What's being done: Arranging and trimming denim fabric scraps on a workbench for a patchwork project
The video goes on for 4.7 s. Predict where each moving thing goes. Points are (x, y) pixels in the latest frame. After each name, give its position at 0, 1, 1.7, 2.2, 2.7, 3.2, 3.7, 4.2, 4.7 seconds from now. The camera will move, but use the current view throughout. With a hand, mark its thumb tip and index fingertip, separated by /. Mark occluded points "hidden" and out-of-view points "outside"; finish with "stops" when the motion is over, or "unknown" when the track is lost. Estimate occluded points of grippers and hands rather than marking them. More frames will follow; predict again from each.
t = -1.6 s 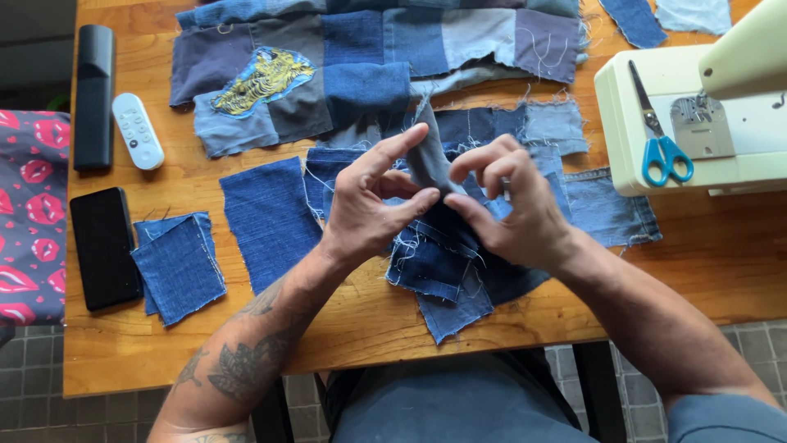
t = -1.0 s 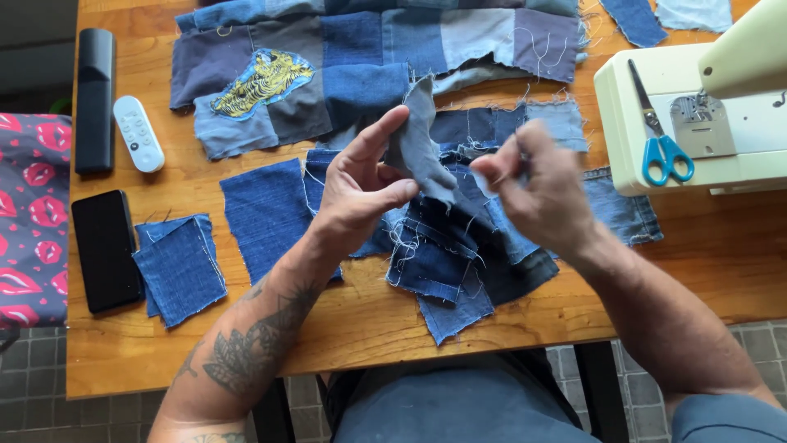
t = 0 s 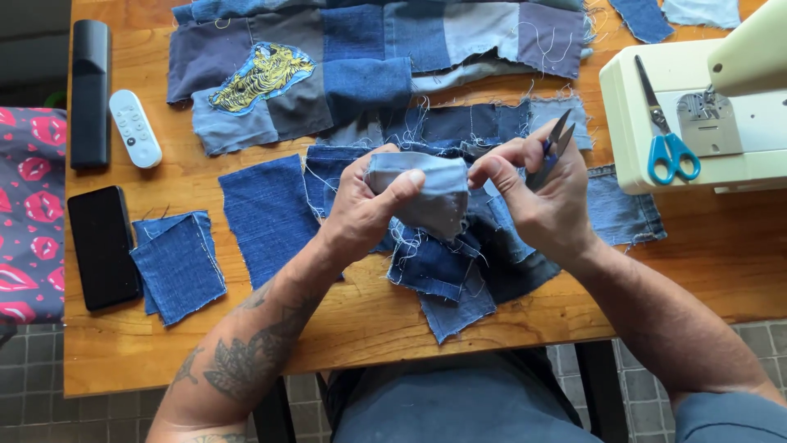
light blue-grey denim square: (425, 191) (440, 196) (440, 203) (438, 208) (440, 202) (425, 178) (413, 160) (425, 167) (423, 170)
blue-handled thread snips: (551, 150) (563, 147) (518, 192) (500, 195) (511, 194) (522, 153) (539, 141) (526, 144) (514, 180)
left hand: (419, 177)/(413, 185) (441, 189)/(437, 135) (445, 200)/(449, 178) (445, 198)/(449, 177) (441, 188)/(444, 167) (410, 162)/(427, 152) (422, 173)/(402, 123) (435, 186)/(418, 130) (445, 193)/(424, 130)
right hand: (486, 156)/(527, 168) (474, 160)/(517, 170) (459, 178)/(508, 182) (456, 178)/(492, 192) (468, 170)/(504, 186) (469, 176)/(508, 170) (482, 154)/(518, 157) (466, 173)/(505, 168) (454, 181)/(505, 186)

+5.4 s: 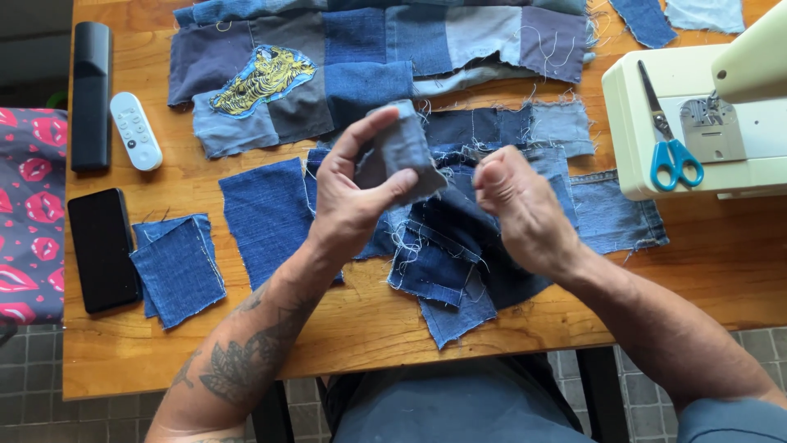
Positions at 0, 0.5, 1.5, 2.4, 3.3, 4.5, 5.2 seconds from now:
blue-handled thread snips: (477, 180) (455, 176) (457, 174) (454, 175) (452, 179) (456, 172) (478, 164)
left hand: (419, 175)/(391, 112) (425, 181)/(386, 112) (434, 188)/(389, 116) (432, 188)/(382, 115) (429, 188)/(386, 117) (419, 181)/(375, 114) (424, 182)/(387, 111)
right hand: (488, 165)/(470, 187) (466, 184)/(454, 201) (469, 182)/(465, 199) (467, 186)/(463, 199) (467, 187)/(462, 198) (465, 188)/(469, 183) (465, 180)/(462, 190)

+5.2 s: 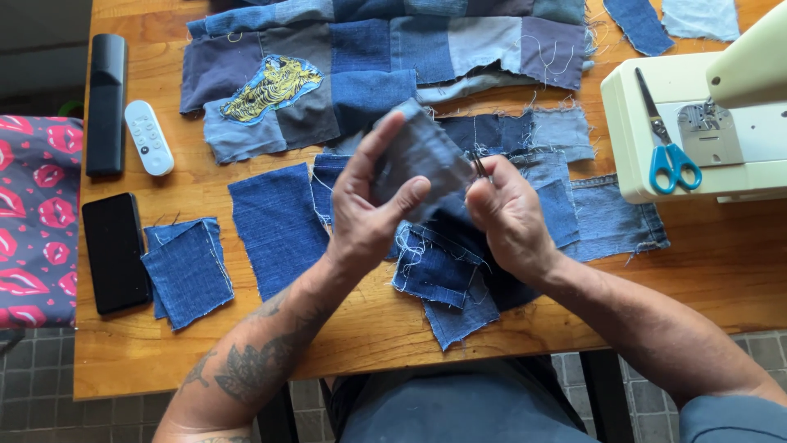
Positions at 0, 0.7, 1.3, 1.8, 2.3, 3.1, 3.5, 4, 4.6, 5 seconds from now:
light blue-grey denim square: (421, 160) (443, 259) (416, 193) (402, 181) (403, 188) (417, 192) (422, 199) (432, 200) (428, 204) (433, 209)
blue-handled thread snips: (480, 167) (492, 208) (502, 171) (446, 181) (445, 187) (456, 181) (457, 184) (459, 176) (465, 182) (463, 183)
left hand: (428, 184)/(392, 116) (443, 220)/(467, 207) (429, 163)/(411, 175) (431, 178)/(402, 148) (428, 181)/(401, 164) (434, 174)/(430, 168) (434, 182)/(429, 195) (447, 178)/(446, 182) (434, 176)/(435, 178) (438, 182)/(440, 179)
right hand: (467, 183)/(464, 193) (455, 223)/(463, 228) (477, 174)/(466, 185) (454, 191)/(457, 199) (449, 195)/(456, 199) (452, 186)/(468, 188) (451, 189)/(465, 192) (463, 180)/(471, 192) (454, 188)/(474, 187) (455, 188)/(469, 191)

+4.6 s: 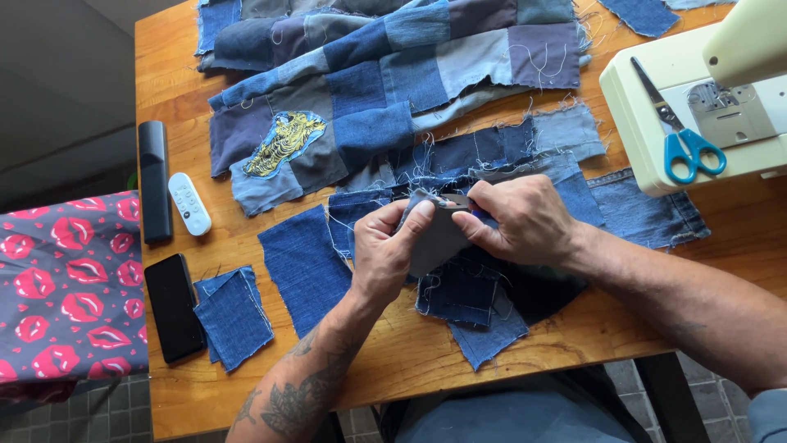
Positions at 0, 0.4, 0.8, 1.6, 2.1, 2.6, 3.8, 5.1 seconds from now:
light blue-grey denim square: (433, 234) (438, 237) (444, 240) (449, 244) (433, 250) (243, 332) (239, 321) (239, 321)
blue-handled thread snips: (467, 206) (466, 207) (467, 201) (466, 207) (483, 223) (477, 216) (522, 138) (502, 173)
large dark frayed denim patchwork piece: (523, 279) (523, 279) (523, 279) (523, 279) (523, 279) (523, 279) (496, 210) (497, 120)
small stitched strip of denim squares: (465, 305) (465, 305) (465, 305) (465, 305) (465, 305) (465, 305) (465, 305) (446, 225)
left hand: (435, 205)/(438, 206) (440, 210)/(443, 207) (445, 208)/(449, 203) (451, 216)/(456, 214) (434, 219)/(433, 206) (249, 304)/(245, 292) (415, 236)/(399, 214) (382, 206)/(410, 194)
right hand: (456, 214)/(478, 209) (458, 214)/(475, 213) (465, 207)/(478, 214) (461, 210)/(477, 219) (461, 232)/(458, 238) (454, 232)/(458, 231) (495, 143)/(512, 176) (468, 211)/(503, 201)

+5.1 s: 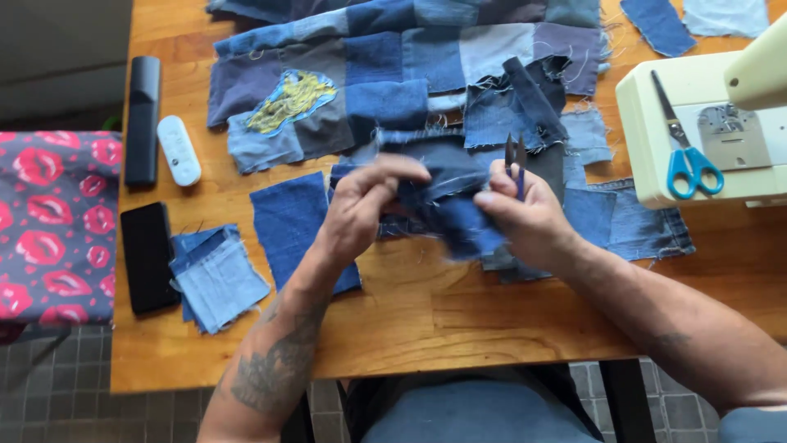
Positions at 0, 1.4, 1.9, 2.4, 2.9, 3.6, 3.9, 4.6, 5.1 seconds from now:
blue-handled thread snips: (516, 165) (531, 166) (509, 206) (508, 189) (506, 187) (505, 176) (463, 201) (464, 205) (457, 209)
small stitched strip of denim squares: (453, 209) (433, 228) (447, 240) (457, 247) (473, 268) (482, 248) stops
left hand: (392, 179)/(423, 171) (424, 204)/(392, 132) (449, 223)/(457, 193) (449, 214)/(445, 209) (458, 234)/(440, 239) (450, 240)/(434, 240) (452, 237)/(433, 231) (453, 240)/(434, 236) (452, 243)/(433, 238)
right hand: (476, 198)/(512, 193) (479, 196)/(519, 186) (462, 230)/(493, 222) (465, 212)/(495, 207) (461, 210)/(492, 207) (497, 198)/(512, 187) (472, 212)/(466, 188) (470, 225)/(463, 193) (464, 223)/(466, 200)

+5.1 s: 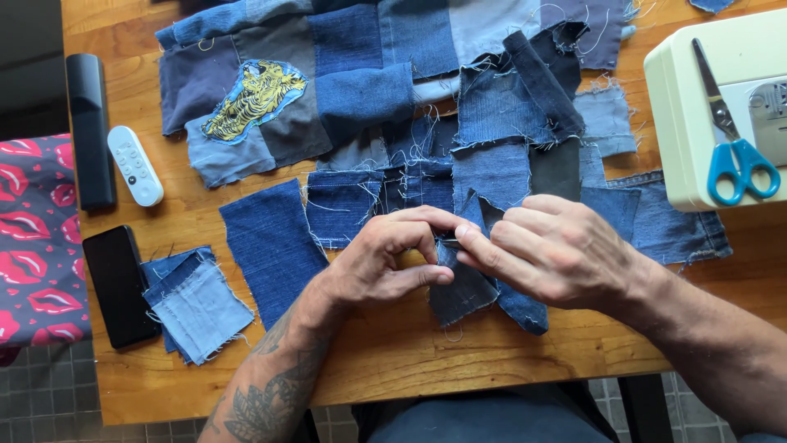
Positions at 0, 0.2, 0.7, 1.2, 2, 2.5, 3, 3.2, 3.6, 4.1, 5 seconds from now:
right hand: (461, 256)/(462, 229) (464, 254)/(459, 233) (469, 259)/(460, 229) (459, 261)/(452, 230) (462, 259)/(464, 237) (472, 248)/(463, 235) (474, 251)/(464, 237) (475, 252)/(464, 238) (471, 251)/(462, 240) (473, 254)/(465, 243) (479, 253)/(471, 240)

